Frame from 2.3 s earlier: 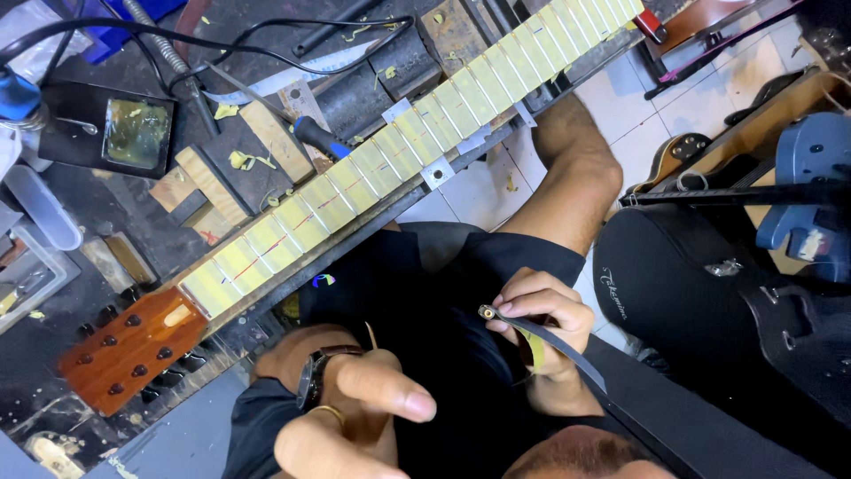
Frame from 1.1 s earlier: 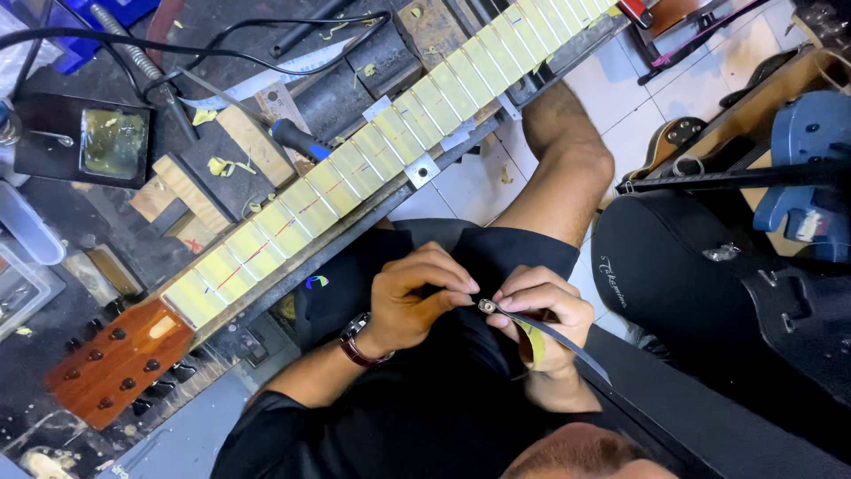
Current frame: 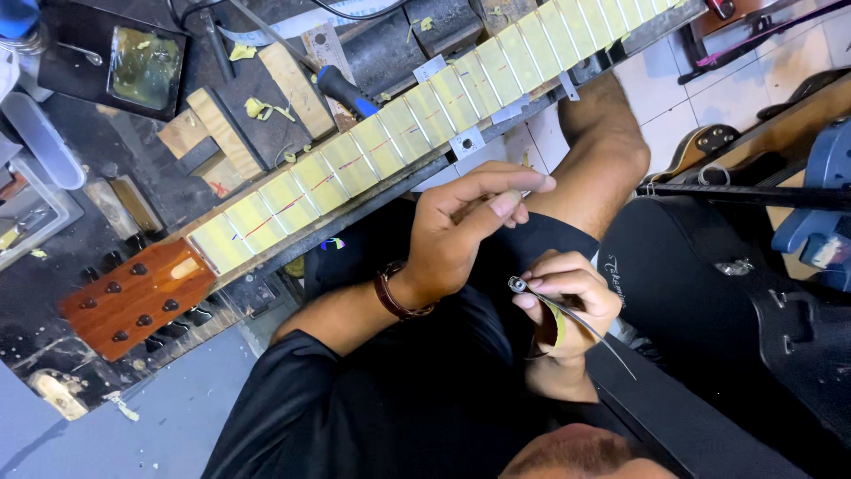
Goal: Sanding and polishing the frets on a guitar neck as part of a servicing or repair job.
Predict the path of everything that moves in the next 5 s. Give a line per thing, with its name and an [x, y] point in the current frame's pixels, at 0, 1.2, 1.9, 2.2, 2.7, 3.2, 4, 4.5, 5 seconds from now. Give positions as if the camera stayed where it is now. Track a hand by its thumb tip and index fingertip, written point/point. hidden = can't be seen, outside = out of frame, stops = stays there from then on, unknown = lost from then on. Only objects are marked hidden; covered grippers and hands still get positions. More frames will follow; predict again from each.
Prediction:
grey sandpaper strip with yellow backing: [564, 313] [561, 249] [541, 256] [537, 262] [531, 262] [535, 262] [535, 266] [526, 242] [533, 254]
small metal fret dressing tool: [517, 285] [509, 233] [488, 223] [492, 228] [486, 234] [495, 237] [493, 239] [475, 224] [485, 235]
left hand: [513, 197]/[540, 178] [511, 247]/[518, 225] [482, 228]/[491, 221] [491, 240]/[492, 228] [493, 253]/[483, 230] [497, 258]/[483, 231] [503, 257]/[491, 239] [490, 237]/[482, 217] [499, 246]/[490, 225]
right hand: [513, 296]/[529, 289] [506, 247]/[519, 241] [475, 250]/[502, 207] [480, 256]/[501, 214] [476, 245]/[492, 218] [477, 256]/[501, 227] [483, 270]/[502, 231] [487, 255]/[510, 217] [489, 238]/[499, 230]

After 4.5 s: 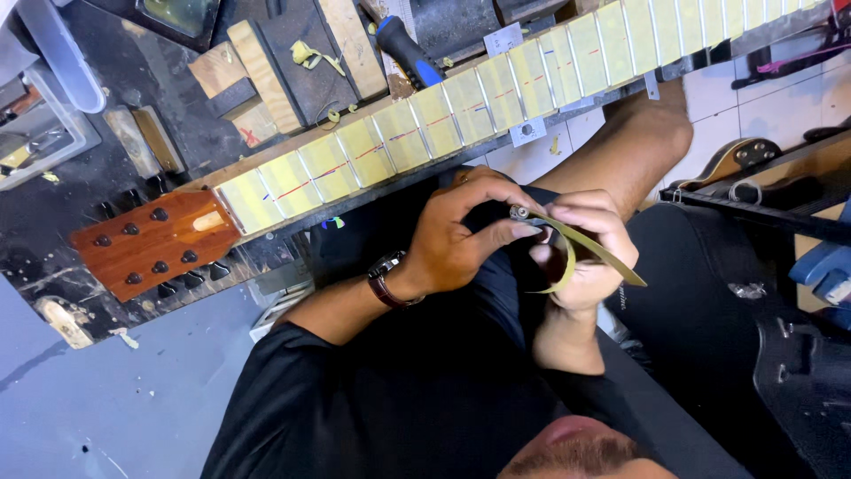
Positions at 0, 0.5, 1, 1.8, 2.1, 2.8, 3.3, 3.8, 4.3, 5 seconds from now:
grey sandpaper strip with yellow backing: [572, 242] [578, 256] [570, 262] [545, 281] [538, 294] [527, 283] [511, 224] [469, 205] [455, 205] [436, 177]
small metal fret dressing tool: [520, 213] [528, 226] [528, 232] hidden hidden [480, 246] [491, 165] [474, 134] [473, 132] [465, 97]
left hand: [537, 231]/[532, 209] [544, 242]/[537, 218] [530, 245]/[529, 225] [507, 247]/[506, 242] [505, 264]/[505, 254] [468, 272]/[454, 248] [383, 166]/[343, 114] stops
right hand: [526, 248]/[555, 211] [532, 231]/[542, 222] [526, 259]/[542, 231] [509, 272]/[513, 242] [542, 290]/[508, 255] [482, 267]/[488, 237] [489, 171]/[501, 157] [466, 141]/[480, 129] [466, 137]/[480, 126] [451, 111]/[469, 99]

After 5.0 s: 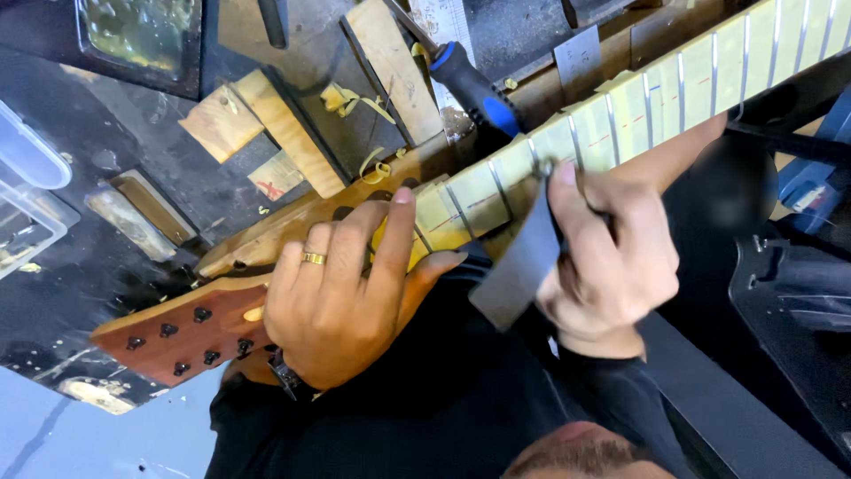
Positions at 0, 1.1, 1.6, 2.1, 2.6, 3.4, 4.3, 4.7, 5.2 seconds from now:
grey sandpaper strip with yellow backing: [521, 263] [524, 265] [529, 275] [542, 286] [546, 286] [489, 196] [531, 287] [543, 294] [547, 315]
small metal fret dressing tool: [547, 168] [546, 169] [547, 185] [554, 199] [558, 201] hidden [544, 231] [539, 243] [532, 269]
left hand: [460, 256]/[406, 195] [461, 259]/[406, 198] [420, 220]/[400, 194] [417, 221]/[402, 193] [422, 221]/[403, 194] [436, 238]/[400, 203] [417, 224]/[400, 194] [393, 220]/[408, 193] [421, 224]/[415, 180]
right hand: [532, 186]/[551, 168] [540, 183]/[552, 166] [536, 186]/[556, 180] [542, 192]/[562, 191] [544, 199]/[568, 196] [534, 151]/[546, 123] [542, 233]/[547, 235] [531, 246]/[546, 249] [521, 281]/[540, 271]

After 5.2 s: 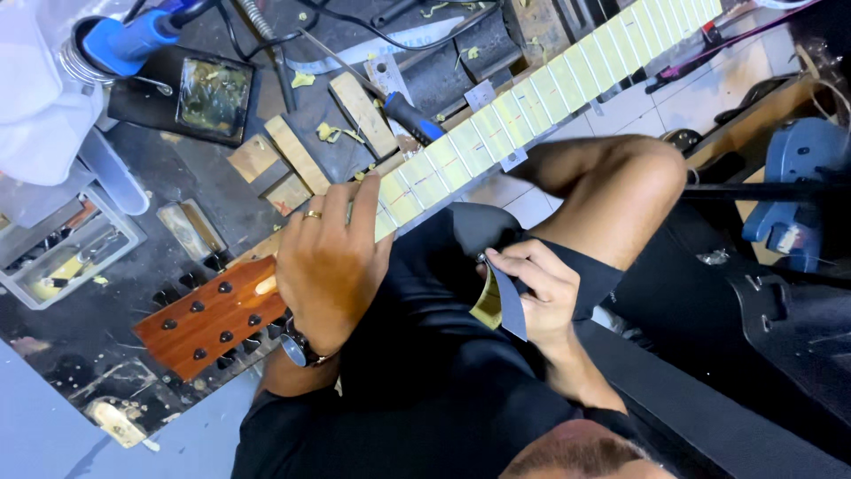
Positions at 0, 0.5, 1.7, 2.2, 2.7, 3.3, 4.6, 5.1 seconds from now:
grey sandpaper strip with yellow backing: [504, 298] [518, 262] [514, 315] [511, 323] [516, 312] [540, 307] [537, 284] [538, 291]
small metal fret dressing tool: [483, 258] [478, 230] [454, 274] [452, 282] [457, 288] [485, 308] [500, 250] [496, 264]
left hand: [386, 227]/[370, 178] [396, 228]/[370, 172] [383, 216]/[377, 170] [385, 217]/[380, 167] [447, 309]/[455, 257] [489, 318]/[476, 305] [498, 260]/[491, 250] [496, 272]/[494, 261]
right hand: [478, 273]/[487, 257] [481, 240]/[483, 229] [457, 283]/[455, 268] [448, 286]/[452, 275] [459, 298]/[460, 276] [496, 325]/[486, 298] [491, 272]/[504, 236] [478, 278]/[500, 252]

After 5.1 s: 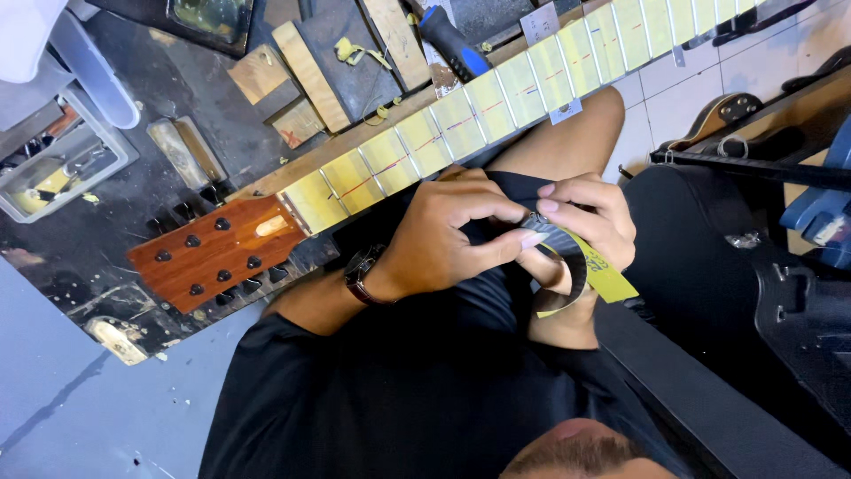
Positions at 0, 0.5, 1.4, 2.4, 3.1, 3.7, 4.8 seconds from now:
grey sandpaper strip with yellow backing: [578, 258] [575, 265] [544, 277] [545, 303] [533, 305] [521, 298] [537, 311]
small metal fret dressing tool: [535, 221] [536, 229] [499, 242] [494, 276] hidden hidden hidden
left hand: [534, 230]/[534, 218] [538, 238]/[531, 226] [509, 256]/[490, 248] [505, 293]/[510, 272] [499, 270]/[492, 270] [493, 272]/[474, 270] [487, 281]/[493, 271]
right hand: [510, 234]/[542, 207] [513, 243]/[542, 217] [495, 262]/[504, 231] [529, 307]/[510, 260] [516, 262]/[502, 259] [501, 264]/[491, 253] [518, 287]/[481, 267]

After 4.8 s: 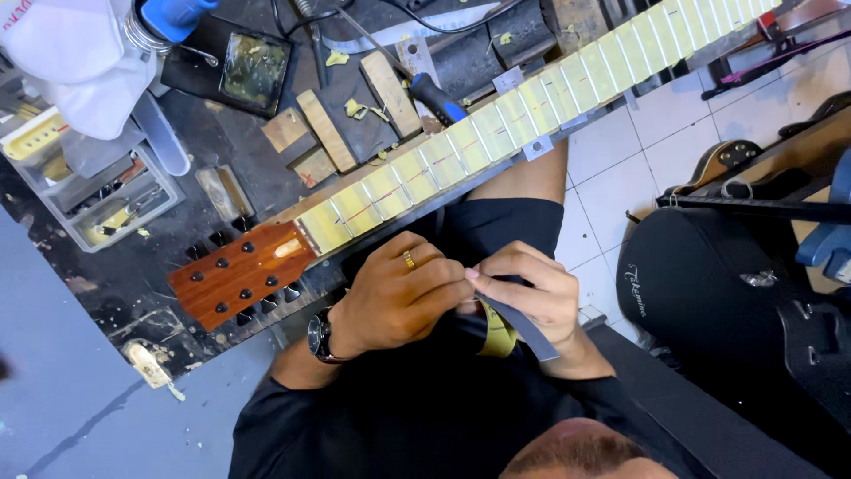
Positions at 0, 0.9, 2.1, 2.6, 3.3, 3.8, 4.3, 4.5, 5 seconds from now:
grey sandpaper strip with yellow backing: [512, 323] [515, 277] [434, 169] [456, 218] [416, 158] [431, 183] [462, 229] [409, 155] [430, 181]
small metal fret dressing tool: hidden [486, 233] [440, 121] [464, 159] [437, 112] [447, 127] [470, 173] [436, 112] [447, 128]
left hand: [464, 294]/[474, 291] [403, 225]/[362, 176] stops
right hand: [492, 300]/[463, 287] [478, 239]/[494, 230] [445, 131]/[450, 132] [462, 164]/[468, 158] [443, 128]/[447, 123] [442, 149]/[458, 139] [465, 178]/[475, 172] [449, 127]/[449, 127] [447, 144]/[456, 140]

